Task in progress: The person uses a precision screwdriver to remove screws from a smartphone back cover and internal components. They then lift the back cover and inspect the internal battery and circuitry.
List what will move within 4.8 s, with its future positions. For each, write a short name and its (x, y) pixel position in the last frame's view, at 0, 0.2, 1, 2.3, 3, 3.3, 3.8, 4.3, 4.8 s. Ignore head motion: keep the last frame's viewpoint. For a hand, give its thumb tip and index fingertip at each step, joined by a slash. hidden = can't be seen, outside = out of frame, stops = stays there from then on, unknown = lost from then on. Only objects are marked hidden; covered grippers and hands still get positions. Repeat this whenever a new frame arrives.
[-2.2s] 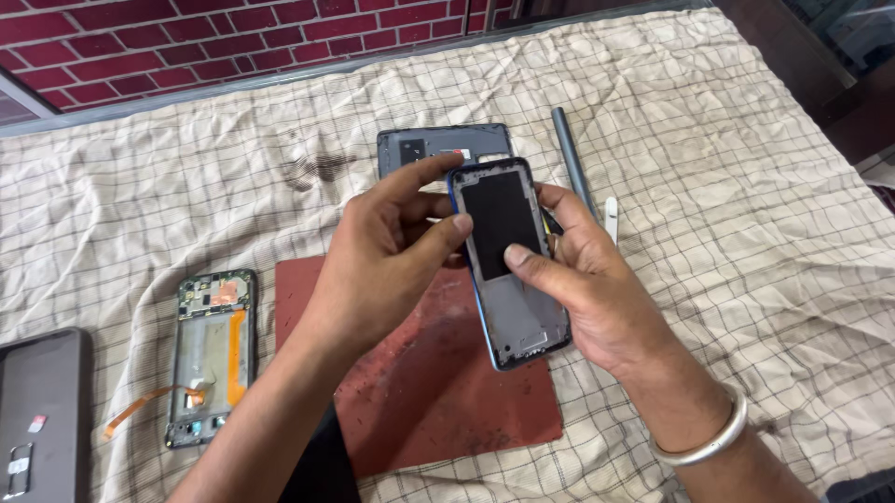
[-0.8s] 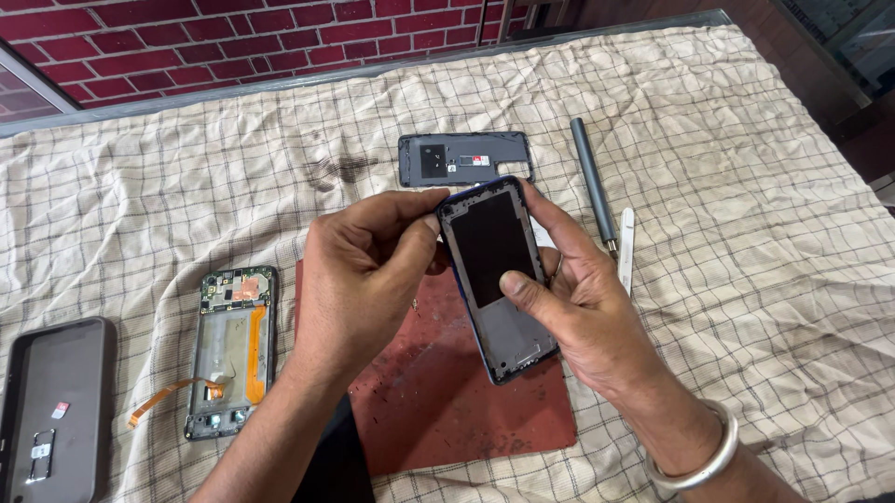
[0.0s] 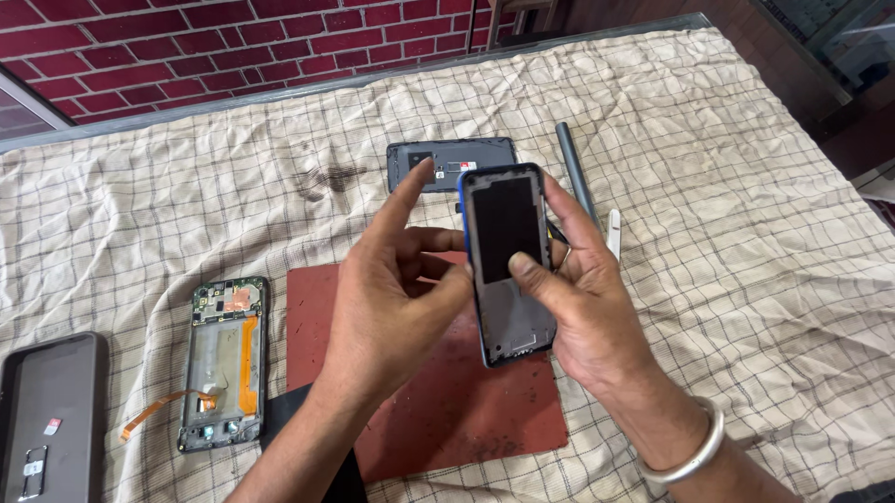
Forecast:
blue-edged phone frame with black patch: (510, 264) (533, 248) (502, 283) (521, 232) (517, 241) (516, 246) (541, 252) (548, 260) (536, 266)
left hand: (456, 271)/(416, 171) (485, 303)/(442, 182) (423, 227)/(439, 208) (409, 267)/(438, 185) (413, 250)/(438, 207) (412, 245)/(439, 217) (431, 274)/(449, 273) (440, 301)/(458, 290) (439, 301)/(449, 289)
right hand: (517, 260)/(538, 181) (544, 244)/(568, 166) (510, 283)/(512, 200) (582, 219)/(584, 181) (572, 220)/(573, 213) (569, 223)/(573, 210) (587, 223)/(589, 198) (590, 236)/(591, 206) (571, 244)/(571, 224)

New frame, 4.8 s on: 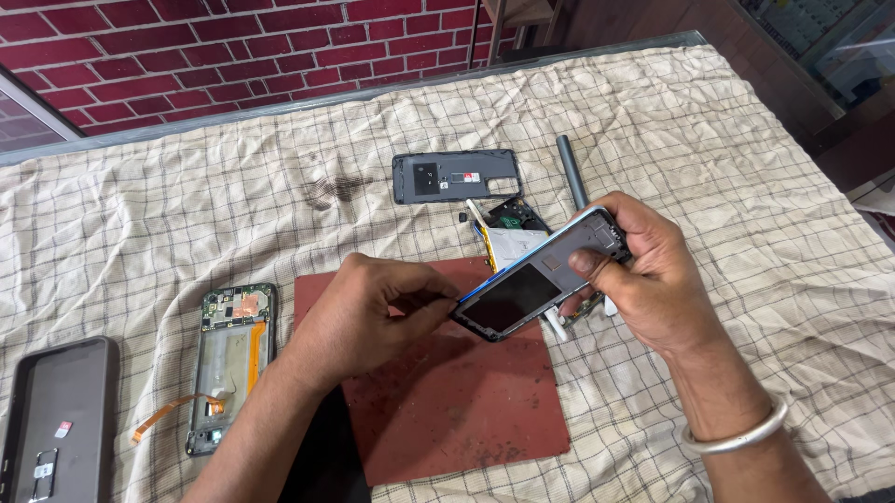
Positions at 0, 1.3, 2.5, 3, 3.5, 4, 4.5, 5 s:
blue-edged phone frame with black patch: (540, 275) (541, 284) (483, 240) (484, 269) (508, 294) (514, 317) (503, 263) (518, 245)
left hand: (445, 309)/(454, 297) (522, 263)/(529, 248) (418, 204)/(434, 147) (394, 229)/(411, 215) (412, 300)/(437, 264) (415, 318)/(450, 274) (397, 273)/(419, 240) (427, 288)/(446, 222)
right hand: (574, 254)/(574, 234) (566, 270)/(561, 262) (516, 271)/(529, 187) (521, 287)/(505, 214) (552, 296)/(511, 251) (548, 309)/(519, 233) (564, 239)/(560, 215) (573, 233)/(573, 205)

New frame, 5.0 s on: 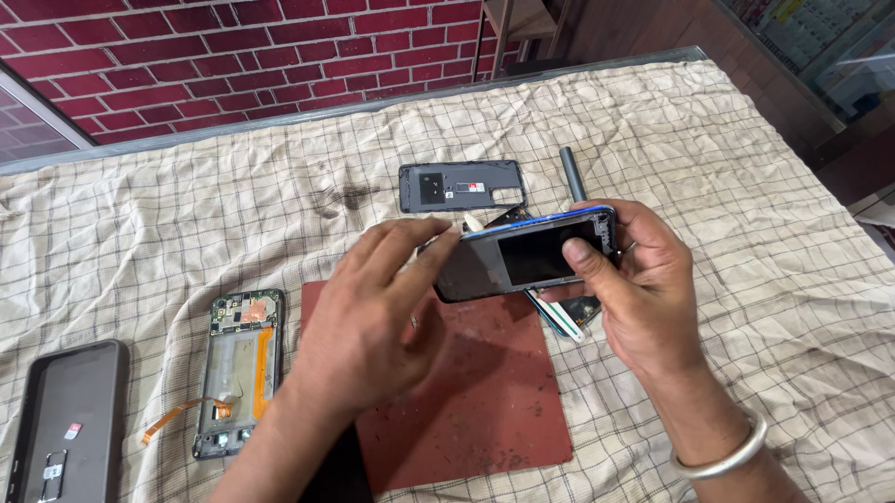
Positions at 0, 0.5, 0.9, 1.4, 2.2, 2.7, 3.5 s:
blue-edged phone frame with black patch: (523, 254) (481, 231) (447, 241) (446, 238) (464, 253) (474, 257) (481, 255)
left hand: (434, 296)/(454, 231) (489, 301)/(440, 166) (469, 269)/(377, 161) (488, 300)/(380, 170) (517, 326)/(450, 183) (515, 339)/(463, 193) (520, 324)/(431, 175)
right hand: (577, 243)/(577, 215) (577, 277)/(553, 210) (513, 323)/(496, 291) (512, 318)/(518, 294) (510, 301)/(527, 225) (514, 299)/(560, 200) (520, 293)/(570, 196)

